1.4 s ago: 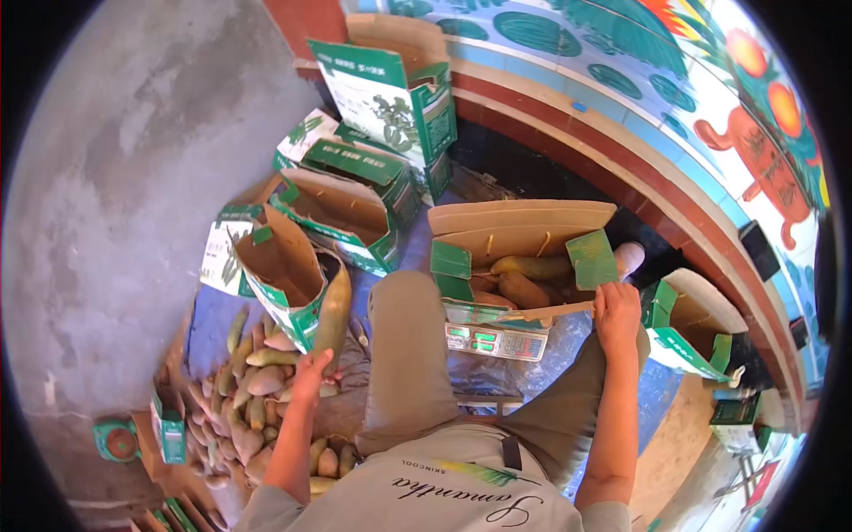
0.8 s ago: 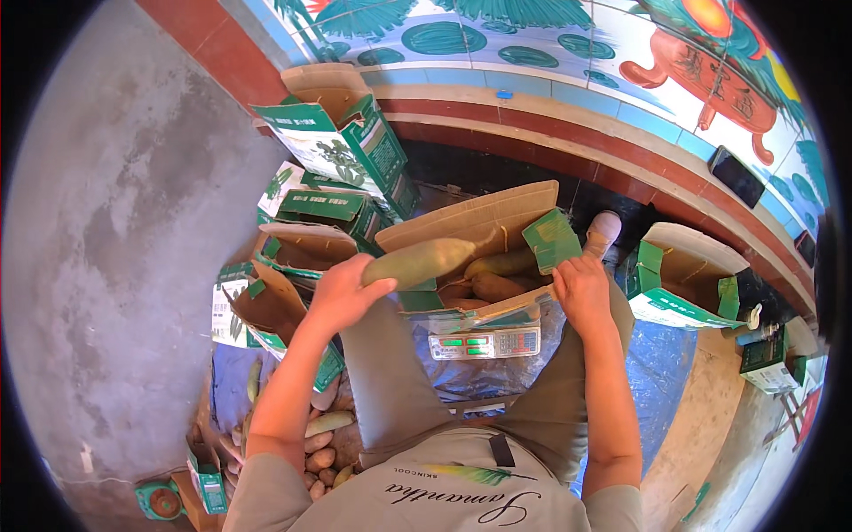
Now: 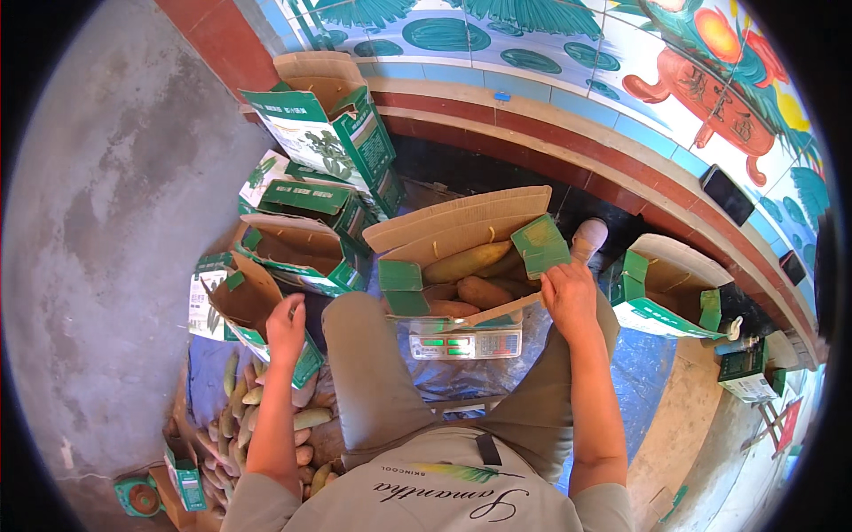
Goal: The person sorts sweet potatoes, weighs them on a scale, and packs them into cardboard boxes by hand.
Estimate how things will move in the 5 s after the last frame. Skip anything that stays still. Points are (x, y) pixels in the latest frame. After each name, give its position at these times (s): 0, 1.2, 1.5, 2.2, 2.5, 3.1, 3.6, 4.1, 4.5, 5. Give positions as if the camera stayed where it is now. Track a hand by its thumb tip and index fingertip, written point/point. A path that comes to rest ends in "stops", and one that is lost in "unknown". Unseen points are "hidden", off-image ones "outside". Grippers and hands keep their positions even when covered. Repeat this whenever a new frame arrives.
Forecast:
plump reddish-brown sweet potato: hidden hidden hidden hidden hidden hidden (350, 400) (277, 329) (353, 259) (457, 279)
left hand: (303, 308)/(302, 298) (382, 460)/(380, 457) (361, 464)/(351, 457) (350, 482)/(343, 478) (355, 481)/(353, 479) (347, 461)/(334, 454) (351, 405)/(335, 396) (273, 345)/(254, 328) (347, 280)/(331, 241) (393, 261)/(384, 223)
right hand: (547, 278)/(554, 282) (587, 262)/(593, 267) (577, 260)/(584, 262) (575, 260)/(582, 263) (577, 268)/(582, 271) (565, 277)/(569, 276) (559, 332)/(566, 334) (542, 362)/(553, 364) (534, 358)/(546, 363) (537, 353)/(547, 355)

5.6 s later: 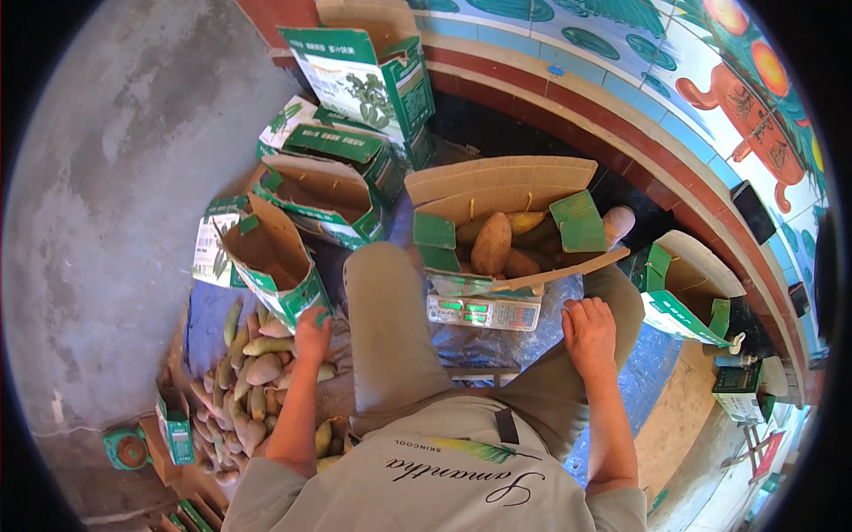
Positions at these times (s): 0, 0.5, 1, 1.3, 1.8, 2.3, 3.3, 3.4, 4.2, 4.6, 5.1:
plump reddish-brown sweet potato: (491, 243) (491, 243) (491, 243) (491, 243) (491, 243) (489, 246) (471, 249) (470, 249) (477, 248) (487, 255) (487, 249)
left hand: (329, 320)/(325, 310) (360, 388)/(357, 384) (372, 367)/(368, 365) (347, 330)/(344, 321) (385, 240)/(383, 219) (493, 238)/(500, 216) (464, 268)/(458, 235) (463, 267)/(459, 236) (473, 264)/(475, 238) (479, 265)/(477, 247) (497, 246)/(498, 219)
right hand: (569, 314)/(572, 308) (573, 308)/(572, 302) (563, 303)/(563, 292) (555, 280)/(556, 270) (546, 255)/(556, 252) (576, 238)/(584, 233) (600, 258)/(608, 249) (600, 258)/(607, 250) (598, 257)/(604, 250) (598, 256)/(603, 249) (589, 256)/(596, 250)

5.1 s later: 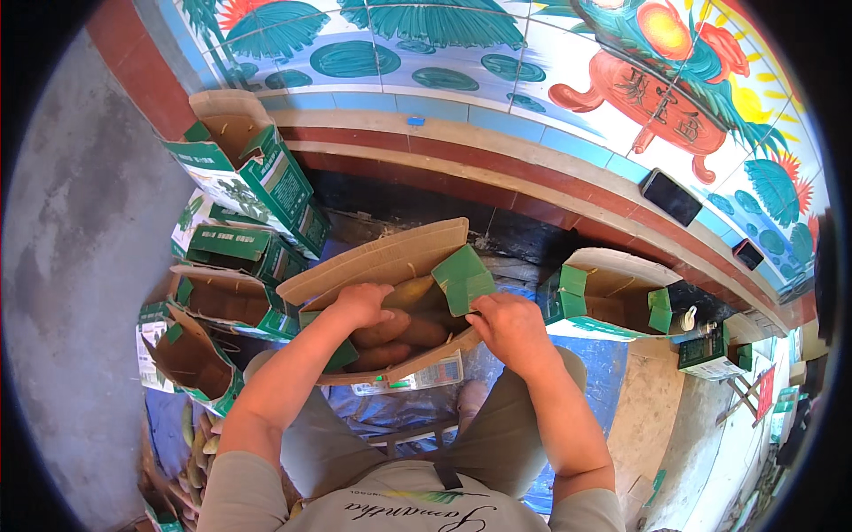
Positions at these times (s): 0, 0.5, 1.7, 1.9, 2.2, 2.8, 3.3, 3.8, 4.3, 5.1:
long yellow-green sweet potato: (410, 291) (410, 291) (410, 291) (410, 291) (410, 291) (408, 291) (410, 293) (408, 294) (372, 304) (391, 301)
left hand: (394, 319)/(392, 290) (406, 299)/(400, 265) (376, 259)/(365, 232) (380, 267)/(365, 237) (378, 272)/(363, 243) (369, 276)/(357, 245) (372, 278)/(361, 250) stops
right hand: (476, 319)/(483, 310) (462, 320)/(468, 311) (421, 286)/(429, 274) (432, 282)/(439, 266) (442, 282)/(446, 267) (453, 286)/(456, 273) (459, 291)/(464, 273) (456, 274)/(461, 271) (423, 279)/(422, 279) (455, 266)/(455, 267)

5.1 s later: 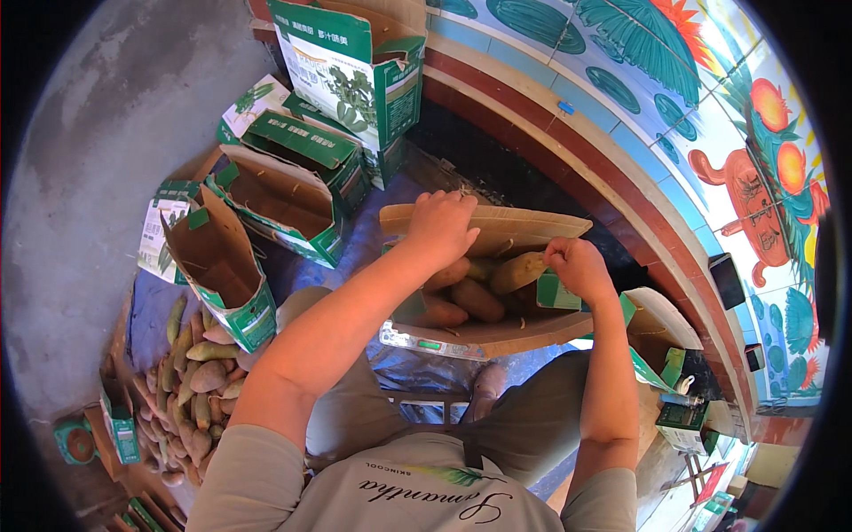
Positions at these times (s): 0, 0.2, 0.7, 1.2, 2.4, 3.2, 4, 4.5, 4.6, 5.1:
long yellow-green sweet potato: (516, 273) (519, 276) (521, 283) (488, 278) (502, 290) hidden (508, 286) (480, 285) (475, 281) (482, 299)
left hand: (476, 232)/(471, 210) (479, 234)/(473, 210) (485, 238)/(479, 211) (485, 242)/(480, 214) (478, 240)/(474, 211) (479, 239)/(473, 213) (493, 259)/(493, 238) (494, 251)/(491, 258) (489, 249)/(488, 257) (489, 239)/(495, 248)
right hand: (557, 258)/(554, 259) (561, 264)/(559, 264) (565, 266)/(569, 270) (497, 258)/(494, 257) (501, 264)/(496, 265) (493, 287)/(486, 286) (514, 272)/(511, 268) (515, 226)/(510, 222) (519, 219)/(512, 218) (546, 221)/(541, 220)

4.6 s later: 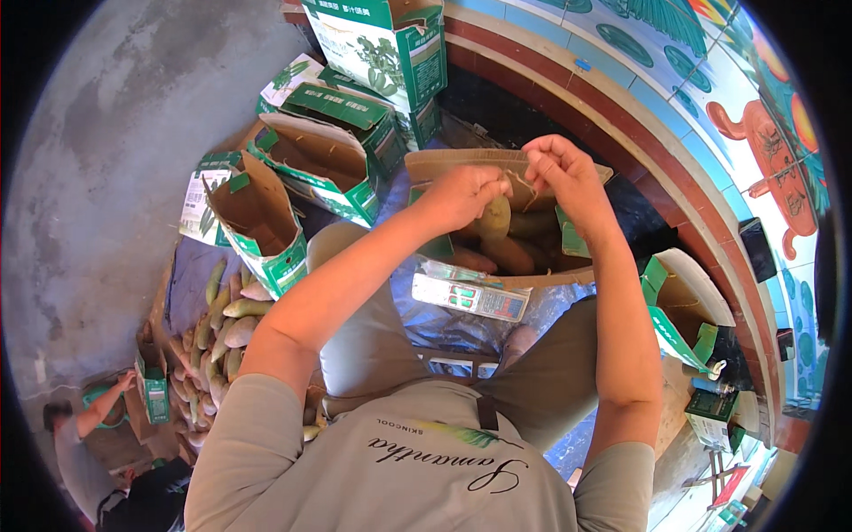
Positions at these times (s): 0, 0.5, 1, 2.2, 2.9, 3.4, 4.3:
long yellow-green sweet potato: (494, 217) (494, 218) (361, 237) (298, 373) stops
green and white cardboard box: (505, 223) (505, 223) (508, 224) (507, 220) (514, 218) (596, 302) (608, 452)
left hand: (508, 188)/(508, 198) (501, 168)/(509, 180) (291, 126)/(335, 126) (329, 241)/(324, 216) (442, 239)/(433, 231) (548, 289)/(546, 282) (610, 287)/(620, 278)
right hand: (533, 156)/(527, 156) (562, 162)/(558, 163) (583, 179)/(581, 182) (579, 166)/(578, 153) (545, 192)/(546, 192) (638, 312)/(643, 315) (670, 433)/(676, 429)

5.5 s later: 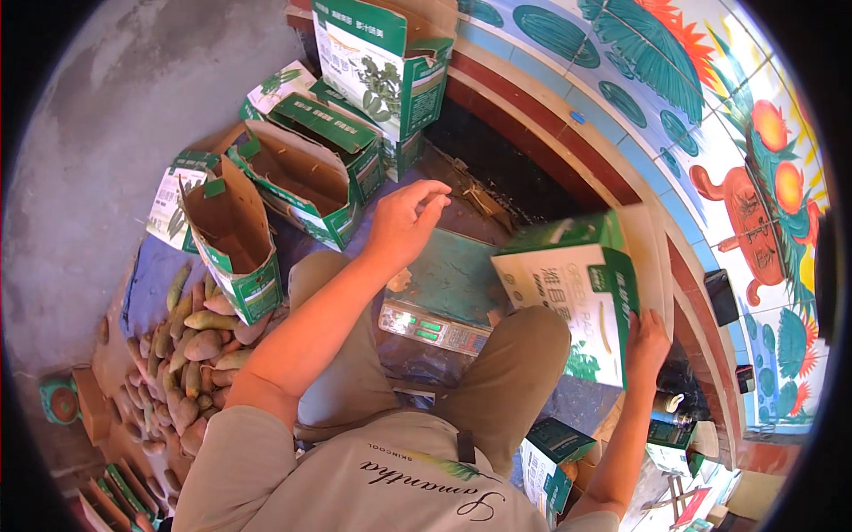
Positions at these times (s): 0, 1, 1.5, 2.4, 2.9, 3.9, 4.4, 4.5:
green and white cardboard box: (586, 293) (470, 256) (461, 261) (484, 257) (490, 268) (485, 260) stops
left hand: (443, 201)/(447, 191) (420, 196)/(419, 183) (430, 190)/(429, 178) (418, 207)/(400, 175) (425, 217)/(410, 184) (432, 219)/(416, 188) (438, 220)/(417, 184) (440, 221)/(419, 183)
right hand: (636, 317)/(640, 318) (509, 306)/(505, 302) (516, 305)/(510, 301) (572, 247)/(578, 236) (581, 252)/(583, 246) (613, 254)/(605, 249) (622, 256)/(612, 250) (626, 257)/(616, 252)

